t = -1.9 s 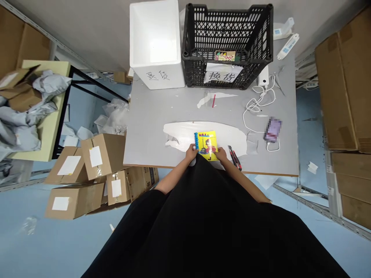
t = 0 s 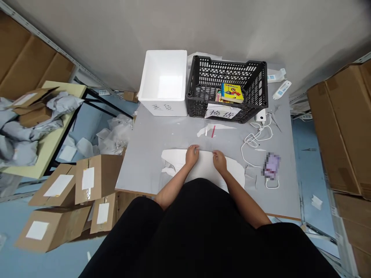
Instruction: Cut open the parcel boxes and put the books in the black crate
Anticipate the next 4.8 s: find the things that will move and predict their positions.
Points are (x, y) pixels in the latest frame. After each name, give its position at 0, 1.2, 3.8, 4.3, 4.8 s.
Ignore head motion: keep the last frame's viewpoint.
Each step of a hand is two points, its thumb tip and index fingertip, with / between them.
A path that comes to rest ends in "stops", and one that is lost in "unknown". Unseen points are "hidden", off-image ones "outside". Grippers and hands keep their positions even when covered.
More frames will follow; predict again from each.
cardboard parcel with several white labels: (51, 228) (51, 228) (21, 243) (115, 175) (183, 162)
left hand: (198, 150)/(201, 147) (103, 256)/(103, 249) outside/(15, 272) unknown
right hand: (216, 155)/(212, 153) (134, 206)/(138, 204) (26, 242)/(35, 232) (120, 193)/(123, 184) (189, 188)/(189, 179)

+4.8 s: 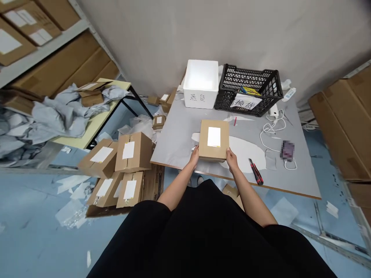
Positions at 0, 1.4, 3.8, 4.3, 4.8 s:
taped cardboard parcel with white label: (133, 152) (133, 152) (122, 150) (145, 137) (176, 132)
right hand: (227, 149)/(224, 147) (151, 160)/(153, 156) (126, 129)/(131, 131) (161, 119)/(161, 120) (194, 119)/(193, 121)

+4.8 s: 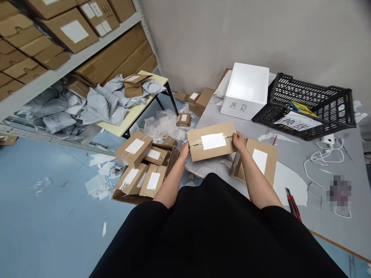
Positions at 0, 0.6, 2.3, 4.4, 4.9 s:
taped cardboard parcel with white label: (212, 141) (209, 132) (210, 111) stops
taped cardboard parcel with white label: (134, 148) (134, 148) (130, 149) (176, 170) (200, 172)
right hand: (235, 132)/(231, 132) (224, 118)/(223, 119) (135, 148)/(136, 147) (197, 161)/(198, 169) (224, 163)/(223, 169)

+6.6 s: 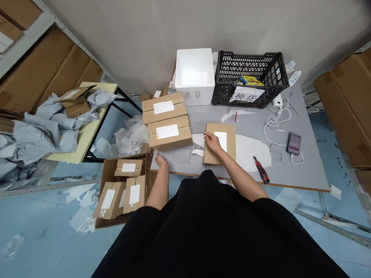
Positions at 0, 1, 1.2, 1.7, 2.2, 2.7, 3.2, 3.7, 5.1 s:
cardboard parcel with several white labels: (220, 143) (223, 143) (230, 149) (229, 149) (229, 148) (228, 148) (231, 147) (232, 142) (233, 140)
left hand: (159, 153)/(164, 152) (201, 145)/(205, 145) (210, 139)/(215, 141) (217, 133)/(220, 137) (215, 135)/(222, 139) (214, 135)/(221, 142) (219, 134)/(223, 139) (219, 140)/(221, 137) (216, 132)/(217, 134)
right hand: (206, 136)/(203, 133) (239, 136)/(246, 133) (249, 143)/(253, 143) (258, 146)/(248, 145) (255, 139)/(249, 144) (253, 140)/(248, 144) (257, 138)/(252, 140) (261, 143)/(257, 137) (260, 137)/(254, 135)

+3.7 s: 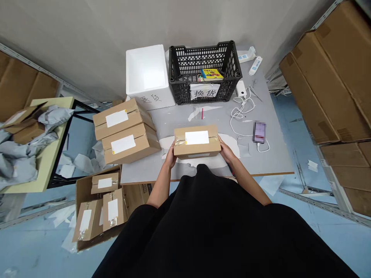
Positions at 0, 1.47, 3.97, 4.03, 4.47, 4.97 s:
left hand: (177, 145)/(180, 141) (173, 137)/(177, 139) (176, 144)/(181, 146) (175, 144)/(181, 146) (177, 155)/(179, 145) (180, 150)/(182, 151)

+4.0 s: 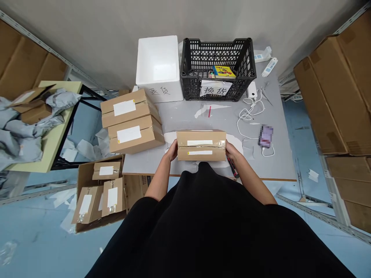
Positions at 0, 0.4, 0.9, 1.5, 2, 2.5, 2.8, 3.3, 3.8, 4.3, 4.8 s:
cardboard parcel with several white labels: (201, 145) (203, 144) (203, 144) (198, 139) (203, 139) (205, 139) (207, 139) (207, 138) (205, 142) stops
red and black utility knife: (233, 168) (233, 168) (233, 168) (233, 168) (233, 168) (233, 168) (233, 168) (233, 168) (232, 164) (232, 160) (233, 159)
left hand: (181, 140)/(186, 142) (181, 151)/(184, 141) (184, 146)/(187, 147) (181, 144)/(178, 141) (190, 143)/(187, 136) (190, 143)/(192, 143) (191, 145)/(195, 149) (178, 134)/(184, 134) (189, 140)/(185, 131) (189, 140)/(185, 134) (189, 145)/(184, 136)
right hand: (221, 137)/(215, 139) (223, 149)/(220, 139) (220, 142)/(220, 140) (220, 142)/(217, 143) (217, 135)/(207, 136) (217, 135)/(214, 133) (222, 136)/(217, 134) (232, 139)/(230, 135) (222, 150)/(219, 149) (228, 159)/(230, 158) (232, 161)/(234, 158)

